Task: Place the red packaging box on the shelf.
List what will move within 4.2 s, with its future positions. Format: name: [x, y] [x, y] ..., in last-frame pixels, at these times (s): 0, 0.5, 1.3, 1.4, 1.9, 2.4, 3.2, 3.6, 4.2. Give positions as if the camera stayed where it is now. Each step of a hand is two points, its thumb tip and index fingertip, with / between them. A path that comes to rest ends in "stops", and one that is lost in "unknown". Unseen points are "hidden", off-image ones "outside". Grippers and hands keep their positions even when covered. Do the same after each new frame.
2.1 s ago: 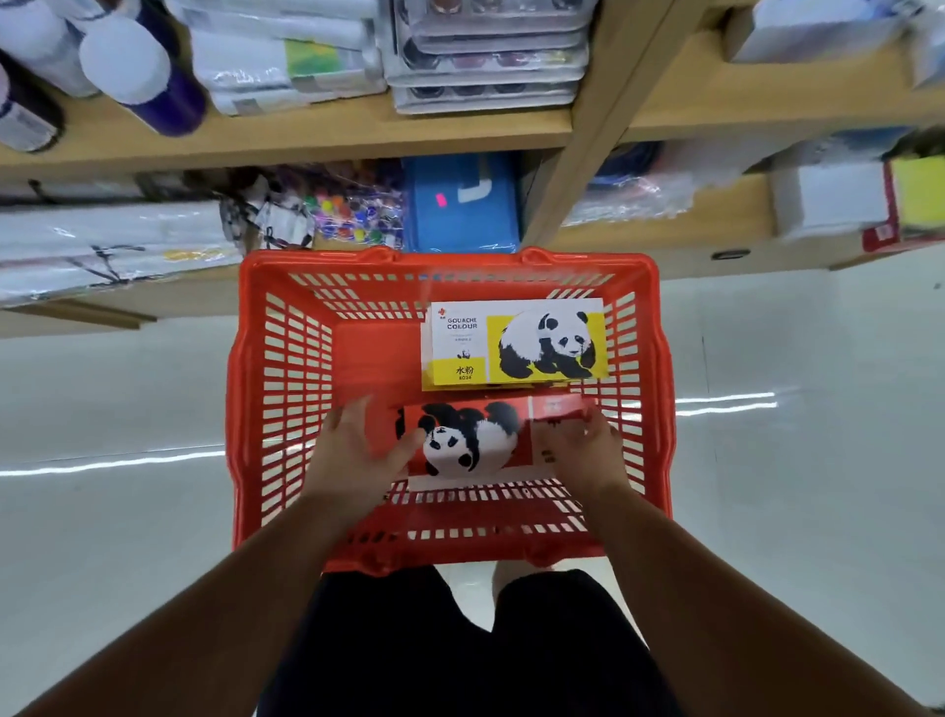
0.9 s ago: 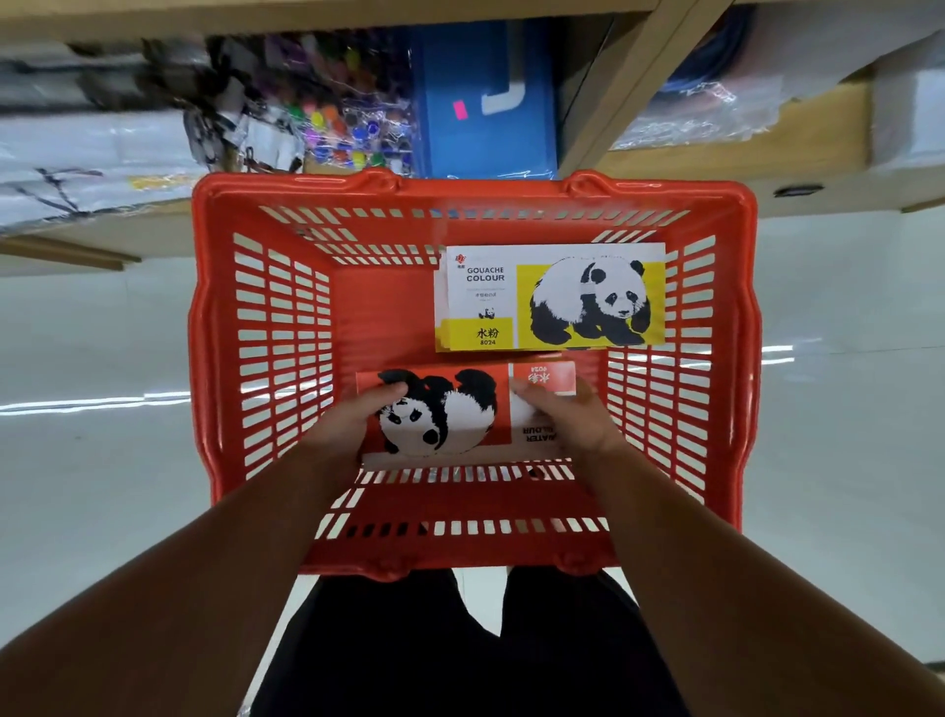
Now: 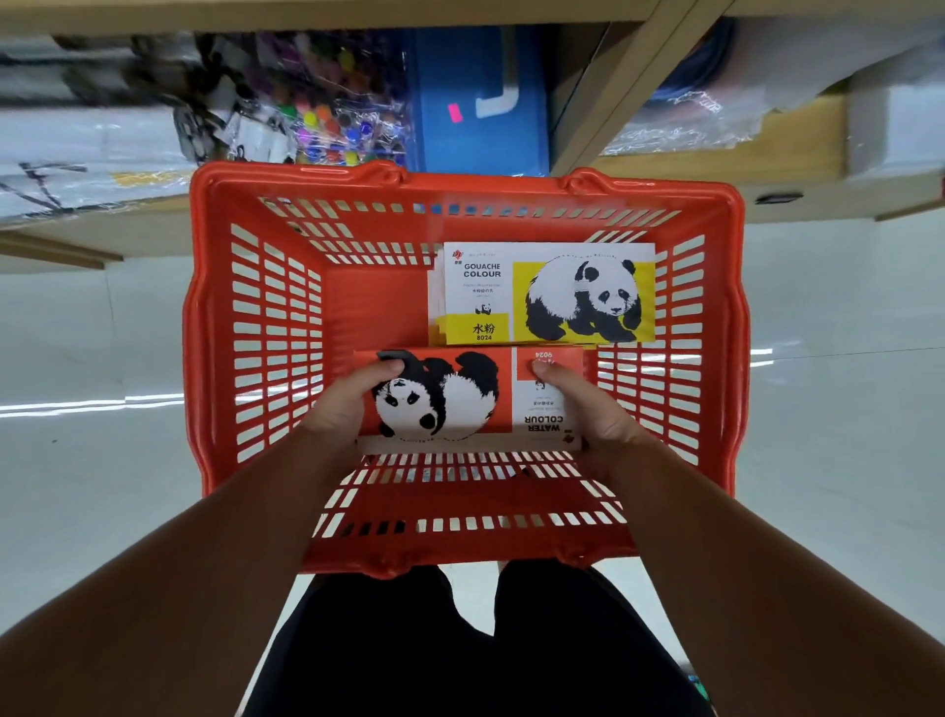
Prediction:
red panda watercolour box stack: [470, 399] [505, 417] hidden hidden hidden hidden hidden hidden hidden
left hand: [407, 369]/[415, 368] [413, 389]/[432, 368] unknown
right hand: [527, 375]/[510, 383] [615, 406]/[585, 401] unknown

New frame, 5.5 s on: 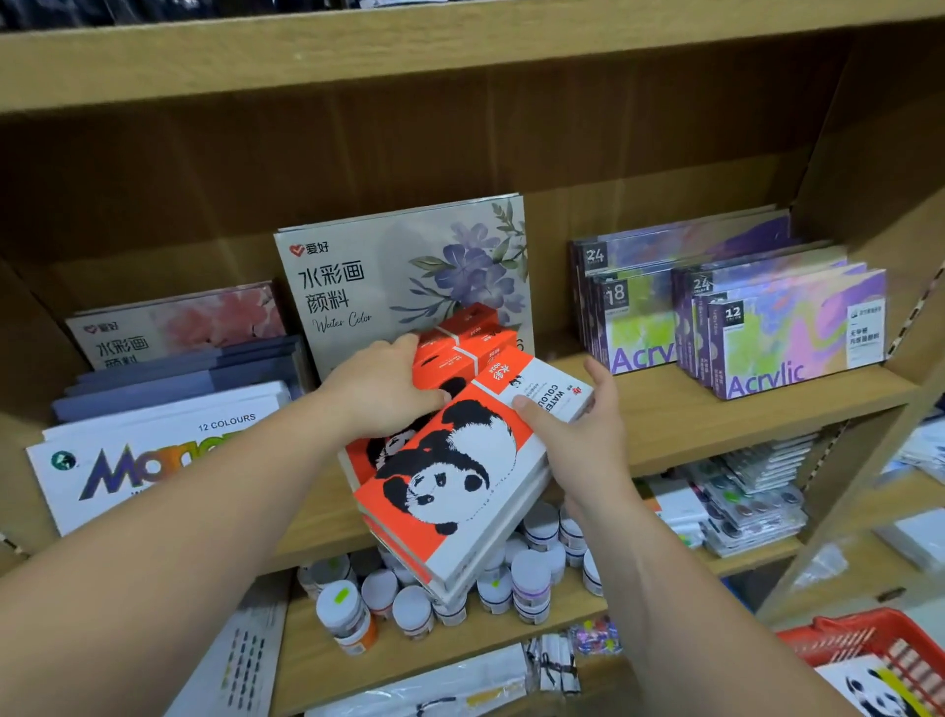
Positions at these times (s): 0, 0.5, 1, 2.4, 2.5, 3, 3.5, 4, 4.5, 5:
red panda watercolour box stack: [472, 466] [554, 421] [559, 437] [559, 437] [559, 437] [559, 437] [563, 419] [557, 419] [570, 424] [597, 437]
red panda watercolour box stack: [443, 370] [356, 369] [339, 268] [311, 384] [308, 384] [265, 383] [371, 368] [334, 336] stops
left hand: [449, 395]/[417, 352] [401, 386]/[372, 327] [379, 331]/[328, 284] [261, 478]/[215, 417] [259, 475]/[214, 417] [343, 434]/[314, 362] [387, 384]/[370, 353] [386, 410]/[368, 358] [506, 436]/[497, 401] [559, 444]/[538, 409]
right hand: [512, 397]/[581, 355] [581, 350]/[607, 322] [506, 297]/[514, 266] [403, 352]/[393, 329] [402, 352]/[393, 333] [444, 331]/[457, 333] [561, 403]/[622, 368] [567, 427]/[594, 392] [593, 446]/[625, 423] [624, 458]/[624, 415]

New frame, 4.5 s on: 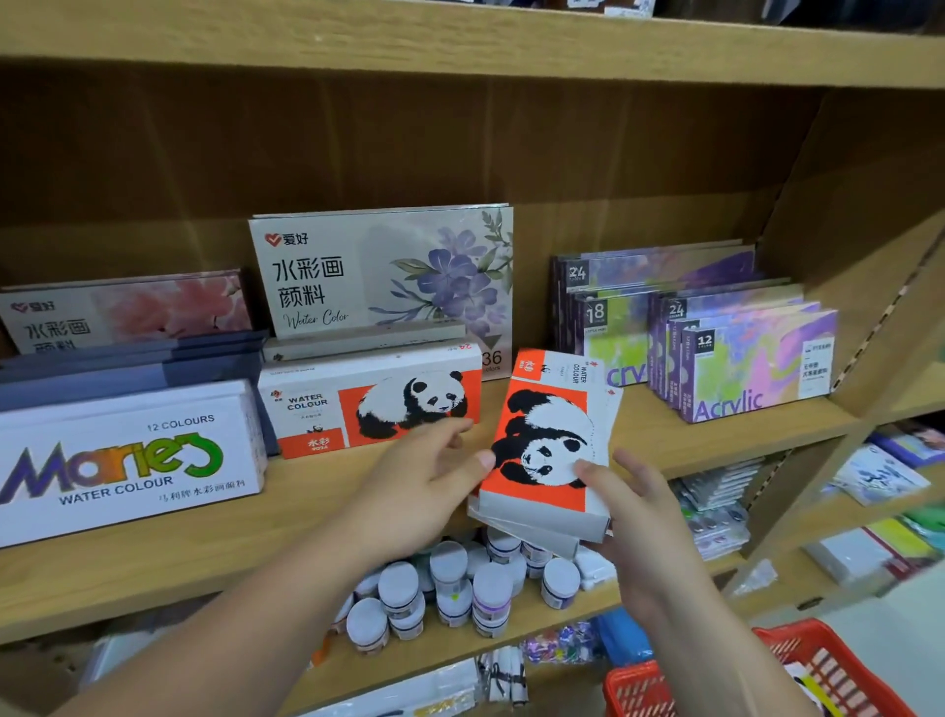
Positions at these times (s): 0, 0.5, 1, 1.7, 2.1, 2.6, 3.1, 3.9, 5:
red panda watercolour box stack: [549, 441] [577, 456] [484, 455] [386, 436] [381, 432] [368, 434] [368, 436] [370, 433] [350, 461]
left hand: [490, 453]/[478, 413] [541, 462]/[519, 424] [402, 478]/[380, 379] [296, 452]/[255, 387] [284, 438]/[249, 388] [275, 442]/[227, 389] [268, 449]/[204, 404] [261, 466]/[230, 398] [436, 632]/[398, 564]
right hand: [572, 465]/[601, 442] [605, 480]/[603, 435] [544, 477]/[488, 378] [442, 409]/[473, 348] [442, 394]/[471, 342] [420, 413]/[471, 341] [428, 398]/[442, 351] [439, 413]/[456, 360] [643, 648]/[657, 589]

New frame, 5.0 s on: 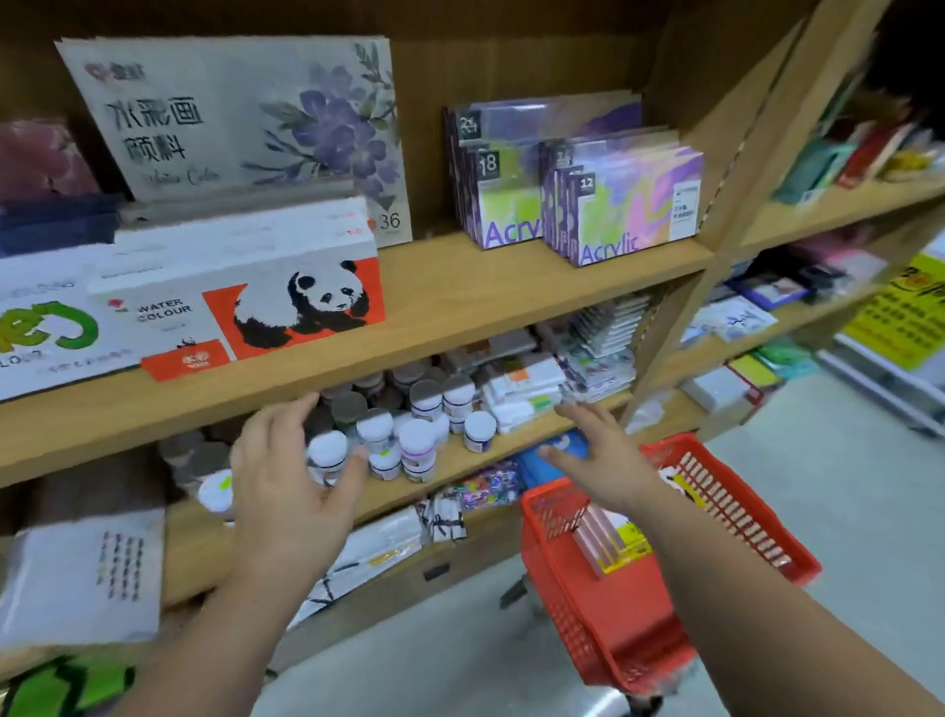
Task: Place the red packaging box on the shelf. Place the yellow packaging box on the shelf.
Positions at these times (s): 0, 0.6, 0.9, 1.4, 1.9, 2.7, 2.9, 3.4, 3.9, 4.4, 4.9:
yellow panda gouache box stack: [628, 532] [628, 532] [628, 532] [625, 536] [621, 541] [613, 544] [611, 546] [616, 552] [619, 570] [657, 559] [713, 463]
left hand: [353, 447]/[312, 401] [627, 511]/[594, 496] [626, 512]/[597, 519] [610, 519]/[607, 524] [606, 522]/[600, 526] [600, 524]/[602, 525] [599, 527]/[601, 528] [599, 529]/[601, 530] [594, 510]/[602, 523] [627, 497]/[638, 509] [710, 407]/[705, 415]
right hand: [538, 448]/[553, 409] [734, 526]/[734, 519] [699, 497]/[703, 491] [671, 506]/[688, 505] [663, 506]/[679, 508] [657, 504]/[662, 516] [660, 510]/[664, 516] [666, 507]/[658, 523] [669, 504]/[650, 525] [705, 484]/[689, 505] [818, 382]/[765, 404]

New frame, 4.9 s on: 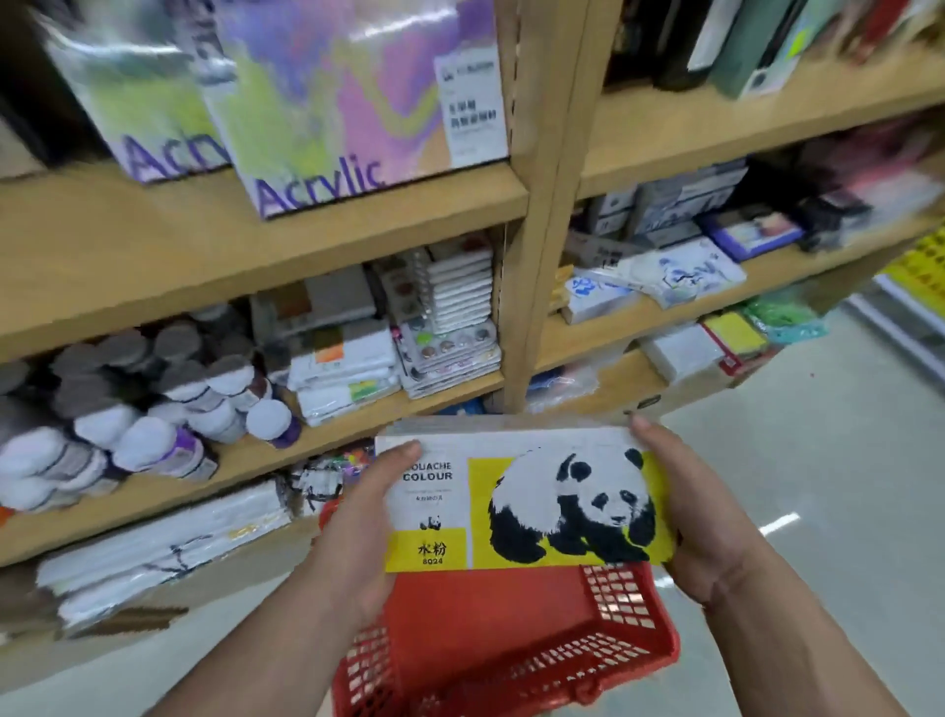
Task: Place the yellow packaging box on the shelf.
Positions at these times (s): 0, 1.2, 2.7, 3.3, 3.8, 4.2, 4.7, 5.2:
yellow panda gouache box stack: [520, 497] outside [20, 215] [4, 211] [1, 217] outside outside [45, 218]
left hand: [426, 459]/[454, 456] outside outside outside outside outside outside outside
right hand: [616, 428]/[571, 436] [3, 117]/[150, 97] [129, 212]/[193, 126] [131, 205]/[187, 88] [118, 209]/[167, 101] [121, 210]/[166, 152] [117, 219]/[180, 134] [115, 218]/[178, 145]

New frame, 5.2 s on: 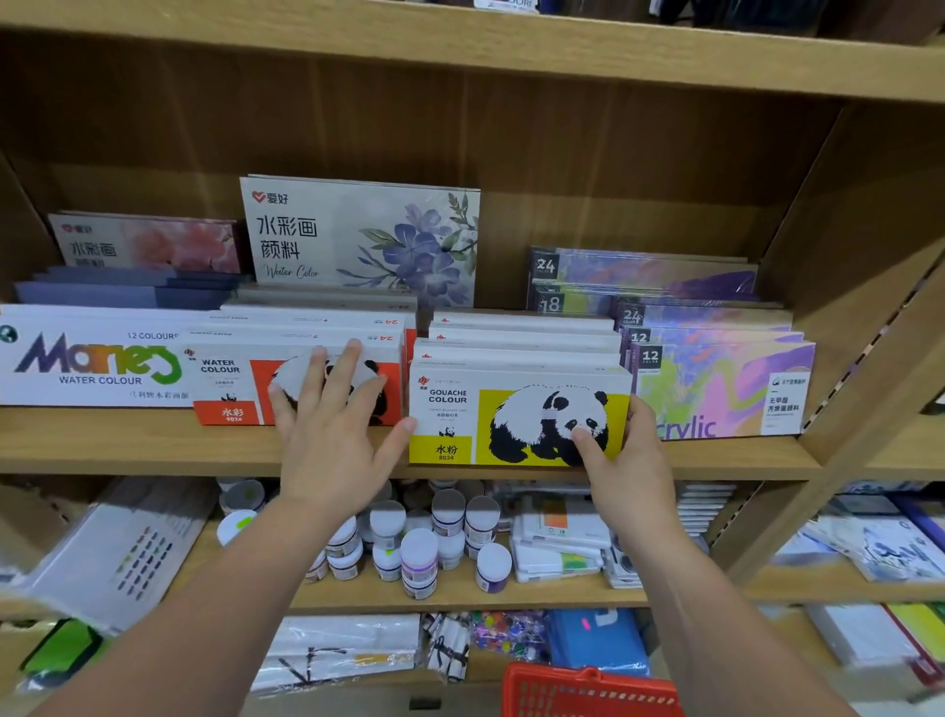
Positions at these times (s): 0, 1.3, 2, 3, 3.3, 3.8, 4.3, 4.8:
left hand: [413, 417]/[381, 379] [442, 429]/[406, 354] [430, 429]/[391, 356] [428, 449]/[387, 356] [432, 444]/[396, 352] [431, 472]/[396, 357] [432, 476]/[399, 360] [439, 470]/[400, 356]
right hand: [580, 425]/[617, 392] [564, 381]/[624, 350] [552, 365]/[600, 332] [549, 375]/[602, 339] [554, 377]/[604, 351] [589, 415]/[586, 384] [593, 415]/[593, 396] [594, 415]/[597, 399]

